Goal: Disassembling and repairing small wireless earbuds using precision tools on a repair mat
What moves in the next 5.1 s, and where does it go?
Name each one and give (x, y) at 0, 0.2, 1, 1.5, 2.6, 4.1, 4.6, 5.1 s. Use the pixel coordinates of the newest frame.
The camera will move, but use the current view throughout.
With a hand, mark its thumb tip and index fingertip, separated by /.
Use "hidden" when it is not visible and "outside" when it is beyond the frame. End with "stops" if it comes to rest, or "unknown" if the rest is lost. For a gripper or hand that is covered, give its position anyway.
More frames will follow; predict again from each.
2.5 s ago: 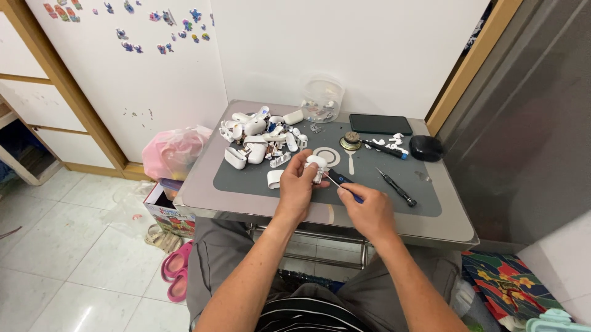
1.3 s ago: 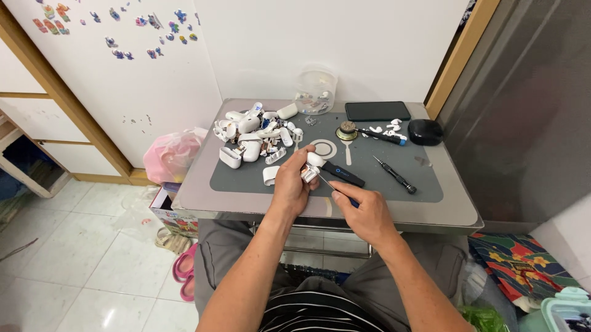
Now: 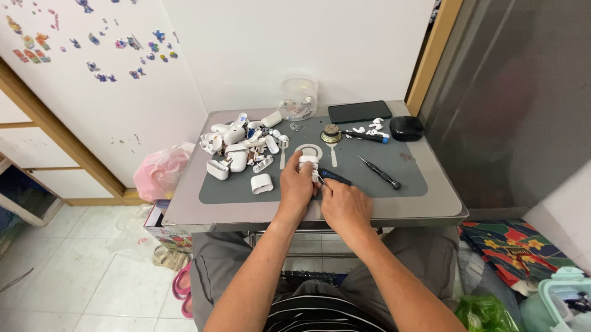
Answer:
white earbud case inner assembly: (308, 167) (309, 166) (306, 173) (306, 173) (306, 173) (322, 172) (332, 173) (297, 157)
blue-handled screwdriver: (325, 184) (325, 183) (359, 175) (363, 179) (365, 181) hidden (350, 199) (354, 184)
left hand: (310, 163)/(304, 151) (316, 168)/(305, 150) (296, 165)/(299, 149) (312, 140)/(314, 141) (303, 139)/(308, 135) (313, 149)/(315, 144) (302, 157)/(298, 156) (270, 183)/(265, 168)
right hand: (324, 187)/(322, 184) (326, 186)/(323, 183) (360, 182)/(358, 169) (359, 179)/(359, 171) (361, 178)/(360, 172) (326, 170)/(325, 161) (335, 172)/(335, 163) (344, 179)/(356, 169)

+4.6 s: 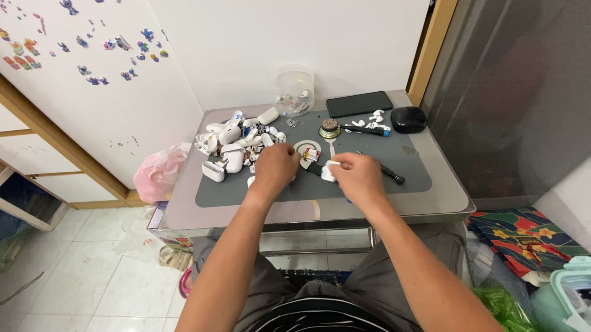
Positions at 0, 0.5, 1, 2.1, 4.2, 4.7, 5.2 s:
white earbud case inner assembly: (330, 171) (293, 155) (296, 156) (277, 152) stops
blue-handled screwdriver: (349, 197) (352, 182) (363, 178) (370, 190) (374, 177) stops
black screwdriver with blue cap: (367, 130) (367, 130) (367, 130) (367, 130) (367, 130) (367, 130) (347, 142)
white earbud case outer shell: (251, 182) (260, 180) hidden (258, 171) stops
left hand: (298, 154)/(295, 153) (265, 183)/(260, 168) (290, 166)/(296, 155) (363, 149)/(370, 141) (311, 164)/(316, 158) (333, 131)/(335, 129) (322, 126)/(322, 132)
right hand: (332, 170)/(332, 160) (342, 177)/(354, 166) (362, 189)/(360, 178) (364, 193)/(370, 186) unknown

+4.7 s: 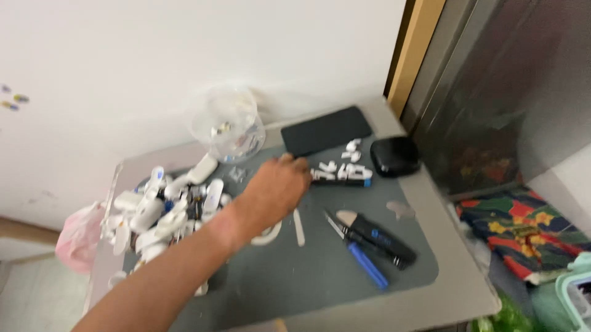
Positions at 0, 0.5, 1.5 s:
black screwdriver with blue cap: (341, 183) (321, 198) (306, 187)
left hand: (299, 184)/(302, 179) (284, 177)/(284, 184) (325, 243)/(325, 247)

